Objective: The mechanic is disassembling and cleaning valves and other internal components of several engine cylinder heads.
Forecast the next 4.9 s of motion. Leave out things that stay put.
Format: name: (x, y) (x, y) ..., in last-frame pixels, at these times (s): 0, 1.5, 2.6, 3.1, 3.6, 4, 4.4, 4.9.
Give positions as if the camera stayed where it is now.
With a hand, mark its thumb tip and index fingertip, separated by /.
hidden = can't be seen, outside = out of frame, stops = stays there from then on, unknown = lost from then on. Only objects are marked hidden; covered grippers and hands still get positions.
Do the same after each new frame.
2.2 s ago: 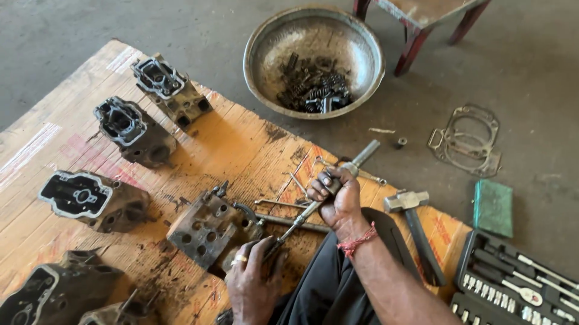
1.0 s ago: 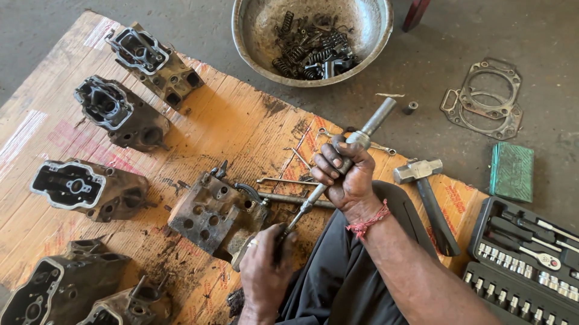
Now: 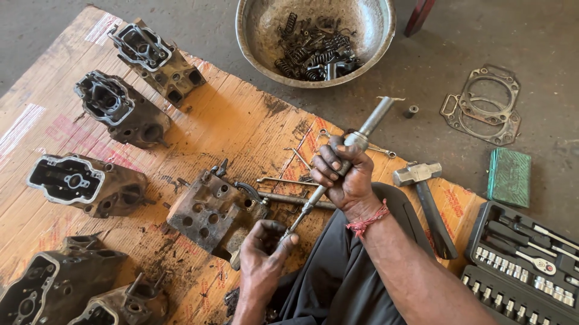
steel slide-hammer puller: (344, 158) (342, 166) (298, 195) (288, 201) (283, 223) (313, 167) (280, 176) (280, 176)
rusty cylinder head: (217, 215) (217, 215) (211, 229) (212, 227) (199, 234) (205, 233) (213, 228) (212, 225)
short curved metal pipe: (248, 190) (248, 190) hidden hidden hidden hidden (246, 202) (240, 201)
left hand: (292, 233)/(286, 231) (257, 96)/(241, 89) (189, 215)/(142, 226) (179, 219)/(151, 217) (173, 217)/(141, 208) (204, 221)/(177, 203) (206, 215)/(183, 200) (206, 212)/(183, 200)
right hand: (341, 146)/(343, 156) (349, 144)/(350, 150) (272, 198)/(269, 196) (257, 215)/(255, 210) (253, 243)/(250, 234) (293, 176)/(310, 160) (250, 202)/(250, 195) (243, 212)/(238, 210)

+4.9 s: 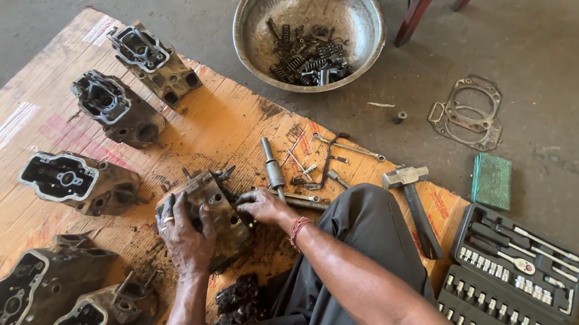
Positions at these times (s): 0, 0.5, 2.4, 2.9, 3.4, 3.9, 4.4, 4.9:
rusty cylinder head: (208, 221) (210, 222) (190, 223) (190, 223) (190, 223) (210, 213) (208, 209) (201, 209)
short curved metal pipe: (237, 199) (265, 160) (303, 181) stops
right hand: (239, 210)/(235, 209) (275, 150)/(267, 155) (265, 178)/(260, 165) (261, 187)/(258, 174) (260, 183)/(262, 171) (230, 178)/(232, 169) (225, 202)/(234, 203) (227, 202)/(232, 201)

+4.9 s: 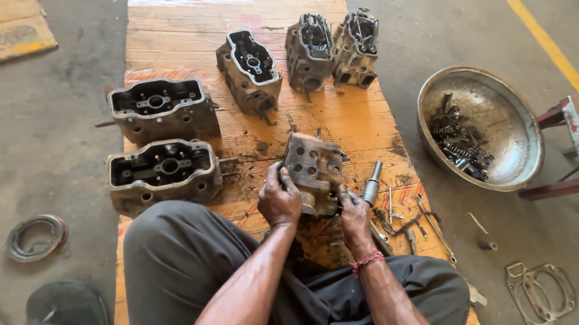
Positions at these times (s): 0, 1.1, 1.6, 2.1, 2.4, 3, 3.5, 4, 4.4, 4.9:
steel slide-hammer puller: (369, 195) (369, 195) (369, 195) (369, 195) (364, 203) (404, 182) (386, 171) (371, 172) (372, 173) (383, 176)
rusty cylinder head: (312, 173) (318, 181) (307, 189) (293, 189) (293, 190) (293, 197) (293, 195) (292, 198) (282, 189) (282, 189)
left hand: (282, 170)/(280, 163) (327, 183)/(311, 170) (285, 166)/(277, 168) (305, 151)/(290, 139) (307, 156)/(294, 137) (320, 165)/(314, 152) (322, 166)/(311, 151) (323, 167)/(311, 151) (395, 176)/(384, 138) (412, 176)/(401, 153)
right hand: (341, 187)/(335, 189) (356, 192)/(345, 187) (337, 196)/(330, 197) (350, 205)/(363, 199) (359, 193)/(376, 197) (407, 178)/(415, 170) (378, 174)/(396, 158) (360, 178)/(377, 157) (364, 185)/(379, 166) (366, 189)/(376, 174)

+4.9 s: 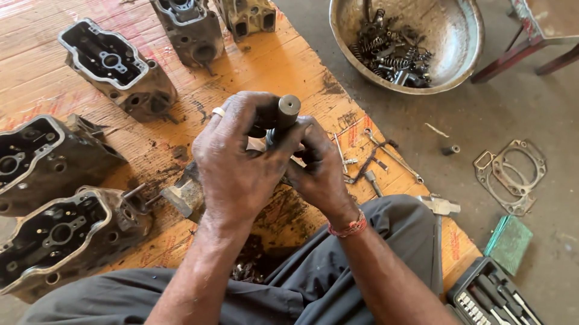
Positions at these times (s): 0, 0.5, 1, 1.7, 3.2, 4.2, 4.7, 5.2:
steel slide-hammer puller: (280, 135) (268, 142) (271, 139) (293, 148) (280, 146) (279, 149) (281, 150) (280, 145)
left hand: (305, 125)/(276, 102) (306, 131)/(274, 92) (296, 130)/(277, 86) (311, 92)/(321, 91) (281, 52)/(279, 36) (296, 64)/(294, 71) (304, 62)/(308, 83) (304, 66)/(309, 69)
right hand: (278, 154)/(280, 132) (266, 163)/(274, 136) (268, 161)/(274, 137) (267, 169)/(276, 147) (264, 164)/(260, 130) (256, 172)/(257, 135) (256, 171)/(264, 131) (252, 169)/(265, 130)

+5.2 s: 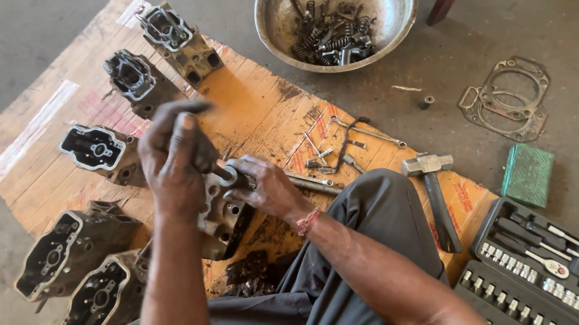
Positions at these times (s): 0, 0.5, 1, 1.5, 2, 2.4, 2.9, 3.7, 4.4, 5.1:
steel slide-hammer puller: (226, 175) (225, 175) (227, 174) (230, 176) (238, 177) (235, 179) (238, 180) (215, 165) (214, 166) (237, 184)
rusty cylinder head: (217, 221) (217, 221) (217, 221) (217, 221) (217, 221) (217, 221) (217, 221) (217, 221) (217, 221) (199, 224)
left hand: (186, 119)/(201, 115) (181, 116)/(188, 103) (159, 121)/(172, 107) (176, 118)/(185, 110) (197, 135)/(191, 121) (206, 128)/(229, 120) (211, 129)/(227, 117) (186, 130)/(199, 121) (191, 120)/(201, 114) (200, 196)/(177, 191)
right hand: (231, 198)/(230, 161) (228, 197)/(235, 161) (235, 195)/(234, 160) (234, 196)/(239, 161) (248, 191)/(239, 164) (242, 196)/(244, 165) (245, 198)/(243, 161) (264, 174)/(248, 141) (264, 175)/(249, 143) (217, 195)/(222, 193)

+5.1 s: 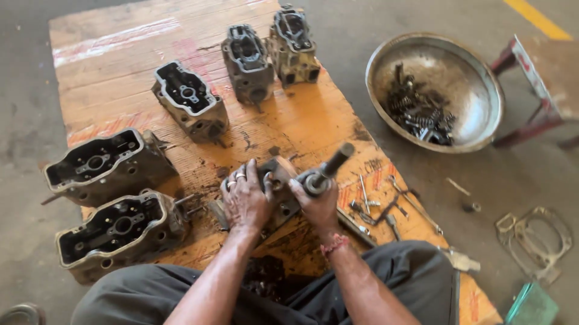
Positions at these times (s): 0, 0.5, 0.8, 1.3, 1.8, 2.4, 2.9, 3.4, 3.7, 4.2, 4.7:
steel slide-hammer puller: (316, 182) (325, 183) (318, 172) (324, 178) (317, 184) (336, 199) (317, 175) (308, 150) (347, 187) (333, 181) (381, 171)
rusty cylinder head: (262, 199) (261, 203) (263, 197) (262, 195) (271, 203) (278, 215) (264, 187) (260, 164) (282, 200) (279, 199) (274, 192)
left hand: (268, 175)/(248, 159) (261, 176)/(244, 155) (262, 172)/(245, 152) (260, 176)/(243, 148) (260, 181)/(248, 156) (265, 171)/(247, 144) (264, 169)/(251, 150) (262, 166)/(249, 142) (267, 171)/(256, 146) (271, 178)/(257, 155) (272, 177)/(261, 157)
right hand: (292, 182)/(298, 183) (296, 175)/(301, 172) (291, 160)/(298, 154) (291, 166)/(297, 168) (291, 181)/(298, 179) (292, 173)/(298, 172) (299, 184)/(304, 183) (298, 163)/(302, 161) (324, 184)/(329, 180) (312, 163)/(317, 166) (353, 166)/(361, 164)

